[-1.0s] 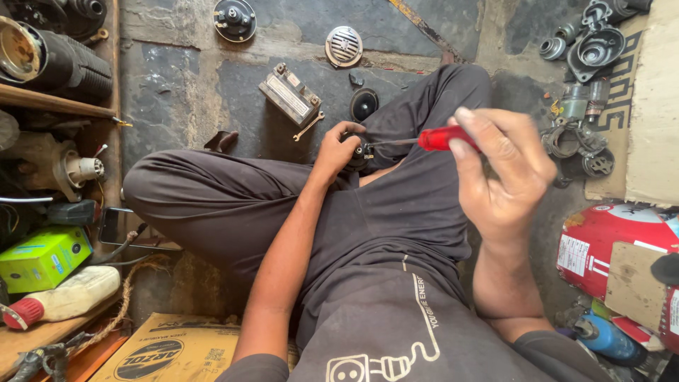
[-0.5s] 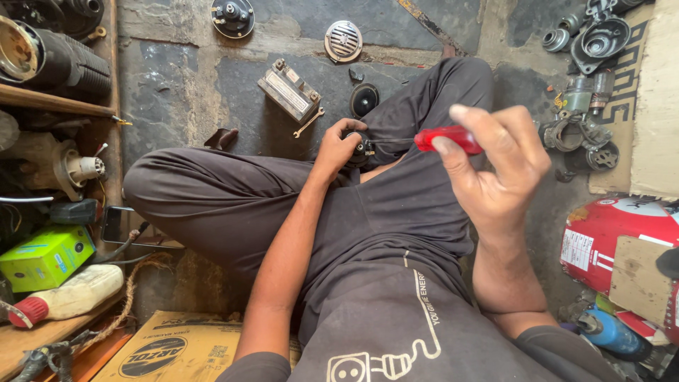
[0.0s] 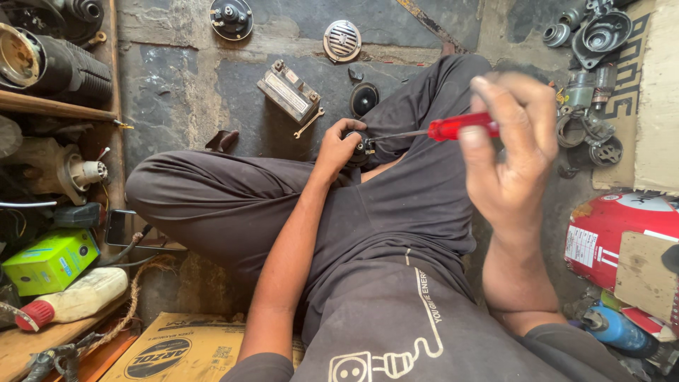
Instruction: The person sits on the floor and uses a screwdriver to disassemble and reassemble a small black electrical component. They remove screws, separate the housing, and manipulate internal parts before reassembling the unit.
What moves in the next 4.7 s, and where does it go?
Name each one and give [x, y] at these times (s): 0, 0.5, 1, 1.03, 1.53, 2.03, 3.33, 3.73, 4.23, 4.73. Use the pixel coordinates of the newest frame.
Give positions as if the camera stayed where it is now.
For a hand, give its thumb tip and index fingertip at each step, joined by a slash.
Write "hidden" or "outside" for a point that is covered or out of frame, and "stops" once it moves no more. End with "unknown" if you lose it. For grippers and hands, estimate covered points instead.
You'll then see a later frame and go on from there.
red-handled screwdriver: [448, 129] [450, 124] [447, 130] [447, 132] [443, 132] [455, 123] hidden [426, 47] stops
round black horn housing with copper coil: [360, 147] [359, 148] [361, 149] [360, 148] [361, 149] [361, 150] [295, 163] [300, 161] [316, 152] [324, 149]
left hand: [357, 138]/[364, 127] [356, 139]/[365, 129] [356, 139]/[366, 133] [356, 140]/[366, 133] [356, 138]/[365, 133] [359, 140]/[365, 134] [271, 154]/[298, 148] [276, 152]/[307, 146] [295, 143]/[303, 141] [314, 142]/[313, 141]
right hand: [465, 117]/[480, 83] [472, 118]/[489, 84] [459, 123]/[483, 89] [457, 122]/[481, 89] [460, 129]/[472, 100] [483, 122]/[492, 89] [374, 75]/[378, 67] [333, 137]/[332, 135] [334, 125]/[334, 120] [329, 135]/[329, 135]

